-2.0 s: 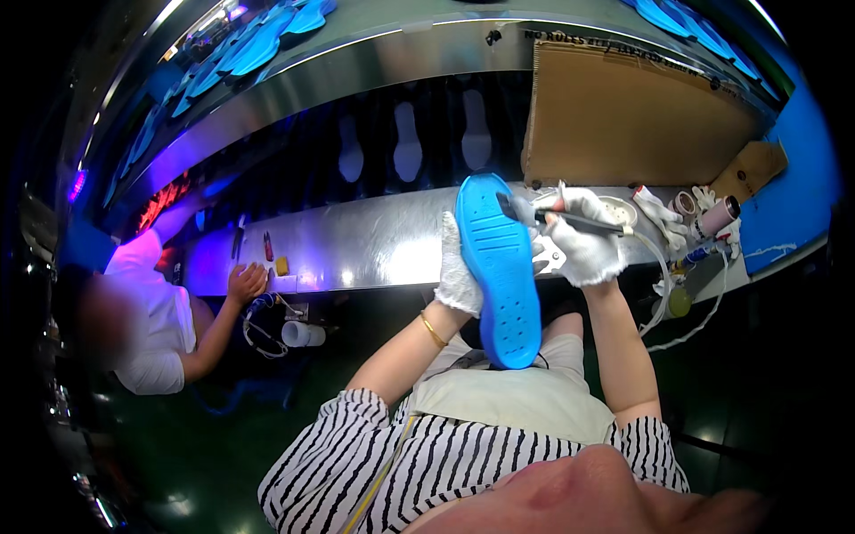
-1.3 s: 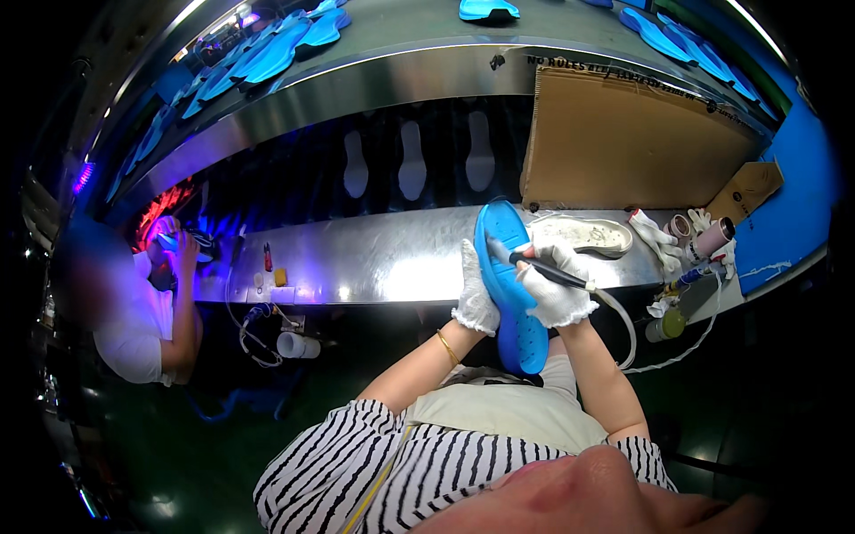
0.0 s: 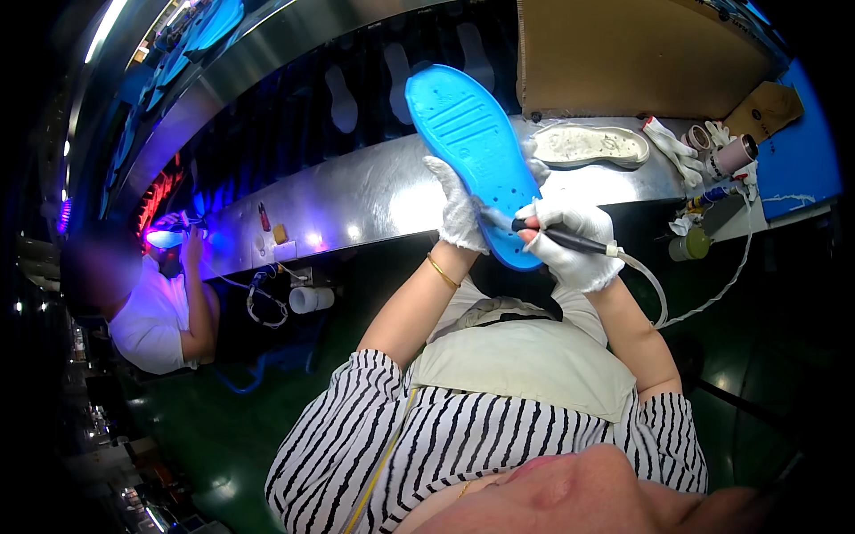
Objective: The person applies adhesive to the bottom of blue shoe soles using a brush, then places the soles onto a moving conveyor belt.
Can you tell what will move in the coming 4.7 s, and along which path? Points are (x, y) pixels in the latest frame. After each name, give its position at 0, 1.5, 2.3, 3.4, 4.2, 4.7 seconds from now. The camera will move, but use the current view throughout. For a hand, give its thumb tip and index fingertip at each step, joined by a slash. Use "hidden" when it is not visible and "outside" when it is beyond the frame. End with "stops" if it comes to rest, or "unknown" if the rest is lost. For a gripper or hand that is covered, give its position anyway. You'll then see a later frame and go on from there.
blue shoe sole: (477, 163) (524, 127) (524, 153) (514, 205) (485, 173) (496, 148)
glue brush with hose: (545, 234) (557, 214) (589, 186) (568, 185) (543, 227) (549, 199)
left hand: (420, 163)/(512, 141) (493, 102)/(541, 107) (530, 102)/(543, 133) (473, 160)/(521, 156) (430, 137)/(493, 130) (431, 160)/(511, 139)
right hand: (530, 234)/(534, 225) (539, 227)/(540, 219) (575, 201)/(572, 191) (552, 190)/(555, 174) (527, 233)/(525, 219) (538, 206)/(540, 196)

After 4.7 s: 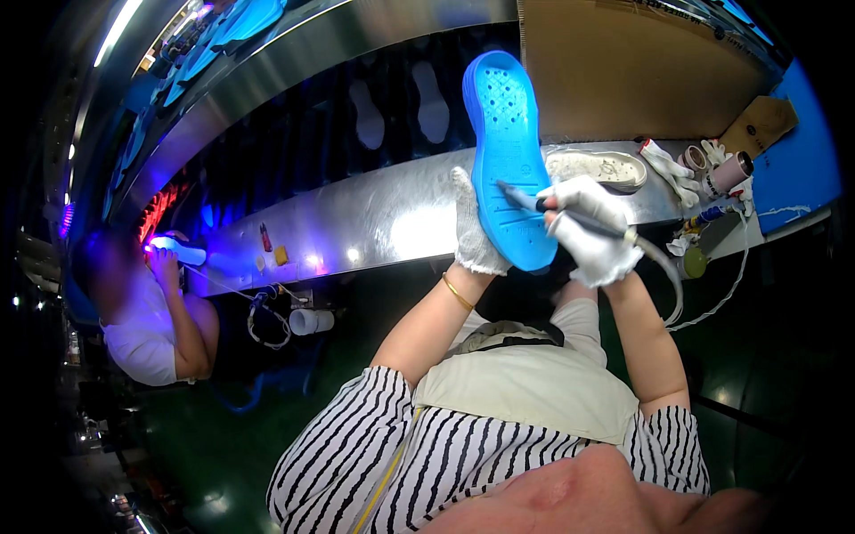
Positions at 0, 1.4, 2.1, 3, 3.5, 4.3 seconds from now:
blue shoe sole: (509, 163) (488, 115) (541, 164) (538, 190) (498, 146) (531, 193)
glue brush with hose: (561, 211) (556, 249) (569, 226) (577, 201) (554, 249) (574, 196)
left hand: (447, 173)/(523, 154) (418, 124)/(501, 99) (500, 121)/(532, 140) (522, 139)/(540, 165) (448, 142)/(513, 133) (479, 180)/(536, 175)
right hand: (551, 218)/(552, 207) (547, 257)/(548, 249) (561, 246)/(556, 233) (577, 226)/(571, 216) (534, 254)/(534, 246) (565, 199)/(565, 190)

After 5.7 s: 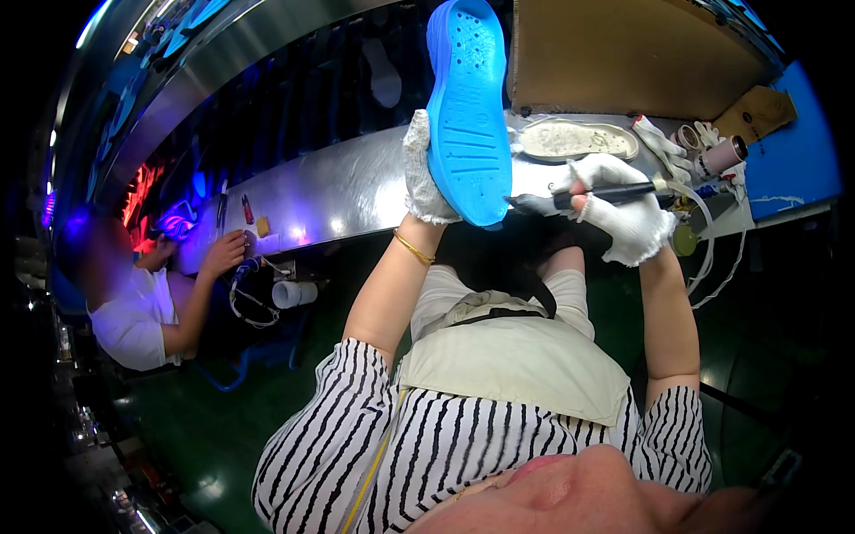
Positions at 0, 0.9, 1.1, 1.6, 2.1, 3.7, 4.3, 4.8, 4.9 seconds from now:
blue shoe sole: (468, 113) (471, 136) (485, 148) outside outside outside outside outside hidden
glue brush with hose: (585, 196) (572, 178) (552, 184) (677, 157) (633, 142) (619, 159) (656, 187) (588, 181) (595, 170)
blue shoe sole: hidden hidden hidden hidden hidden hidden outside (349, 150) (398, 188)
left hand: (414, 113)/(485, 100) (425, 138)/(487, 118) (435, 145)/(500, 127) outside outside (239, 11)/(233, 10) outside (254, 27)/(270, 27) (364, 58)/(409, 74)
right hand: (574, 204)/(578, 193) (613, 170)/(591, 165) (589, 168)/(572, 167) (710, 180)/(696, 160) (672, 158)/(662, 149) (609, 185)/(605, 179) (635, 181)/(633, 160) (579, 187)/(576, 171) (580, 176)/(582, 162)

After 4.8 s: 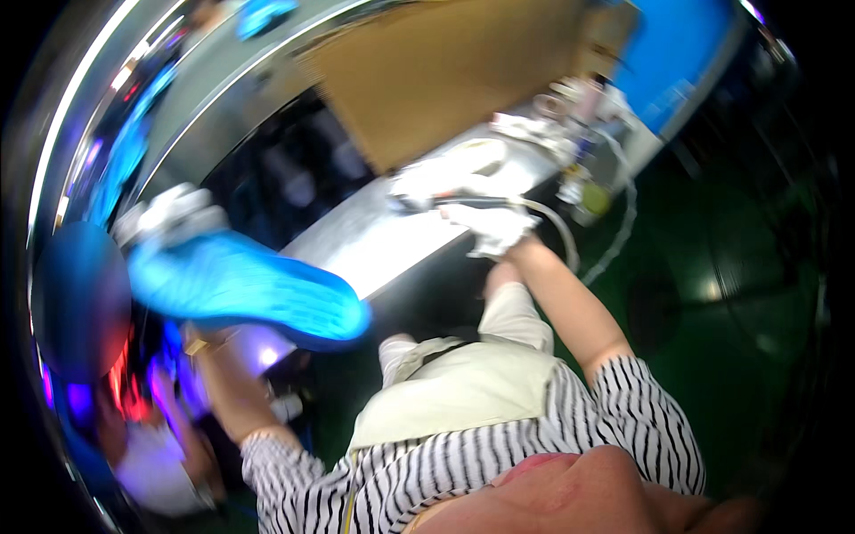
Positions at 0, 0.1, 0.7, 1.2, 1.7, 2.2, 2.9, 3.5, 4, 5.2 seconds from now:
glue brush with hose: (454, 202) (454, 189) (401, 195) (395, 216) (400, 250) (439, 259) (400, 248) (403, 236) (408, 233) (419, 187)
blue shoe sole: (247, 287) (304, 296) (387, 268) (393, 260) (380, 269) (386, 270) (293, 219) (280, 213) (321, 186) (286, 188)
left hand: (136, 216)/(147, 214) (229, 202)/(267, 199) (302, 251)/(359, 203) (319, 248)/(366, 206) (303, 246)/(359, 212) (321, 261)/(391, 236) (258, 253)/(313, 176) (242, 258)/(299, 166) (271, 217)/(341, 166) (240, 195)/(296, 167)
right hand: (448, 211)/(440, 200) (444, 202)/(440, 189) (391, 203)/(391, 191) (383, 224)/(384, 210) (392, 259)/(388, 248) (428, 270)/(427, 259) (391, 258)/(393, 247) (405, 245)/(404, 233) (405, 252)/(401, 240) (414, 201)/(413, 184)

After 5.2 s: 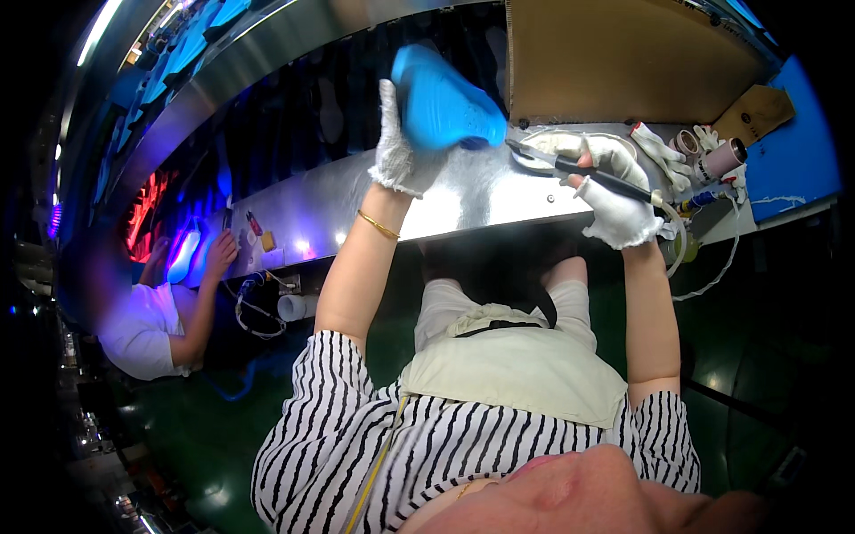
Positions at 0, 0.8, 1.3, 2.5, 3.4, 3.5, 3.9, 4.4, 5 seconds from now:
glue brush with hose: (583, 172) (554, 198) (545, 238) (551, 232) (547, 258) (558, 240) (535, 230) (565, 225) (546, 226)
blue shoe sole: (444, 104) (517, 209) (491, 194) (479, 140) (482, 128) (486, 128) (532, 160) (536, 193) (501, 142)
left hand: (394, 90)/(460, 88) (471, 160)/(525, 157) (438, 155)/(499, 148) (422, 157)/(493, 122) (410, 121)/(495, 102) (420, 115)/(500, 105) (492, 116)/(526, 140) (523, 149)/(537, 169) (452, 130)/(517, 131)
right hand: (572, 182)/(578, 166) (543, 205)/(547, 189) (532, 242)/(531, 227) (534, 243)/(534, 233) (539, 262)/(542, 253) (549, 249)/(555, 237) (529, 246)/(526, 235) (556, 240)/(551, 229) (538, 228)/(536, 222)

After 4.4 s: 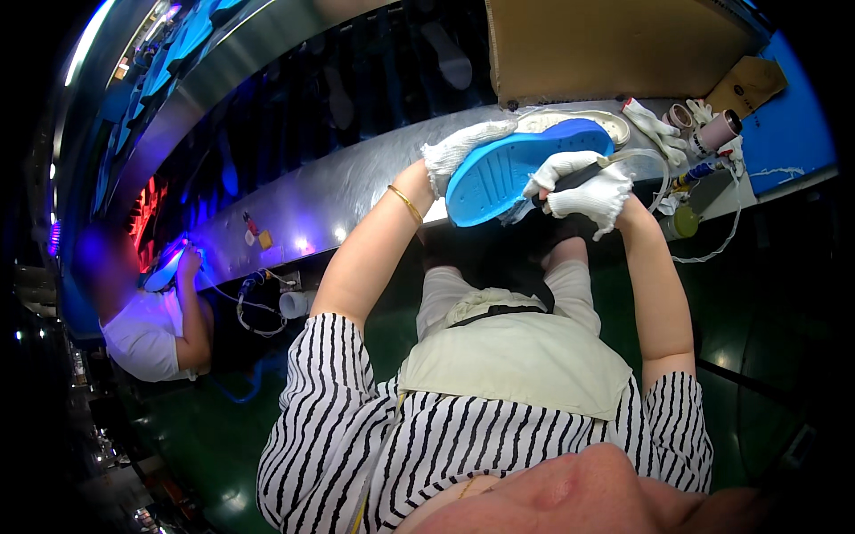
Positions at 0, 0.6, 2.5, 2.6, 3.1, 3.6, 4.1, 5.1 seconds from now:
glue brush with hose: (554, 190) (535, 191) (644, 173) (635, 162) (613, 146) (606, 135) (590, 130) (608, 153)
blue shoe sole: (524, 163) (484, 114) outside outside outside stops
blue shoe sole: hidden hidden outside outside outside outside outside (293, 113)
left hand: (507, 120)/(525, 142) (437, 107)/(500, 104) outside outside (254, 5)/outside (198, 51)/(178, 67) (250, 16)/(243, 10) (182, 56)/(240, 58)
right hand: (547, 206)/(541, 195) (527, 193)/(525, 188) (634, 174)/(644, 162) (628, 176)/(638, 164) (609, 155)/(618, 142) (597, 145)/(604, 128) (581, 141)/(586, 122) (602, 153)/(604, 140)

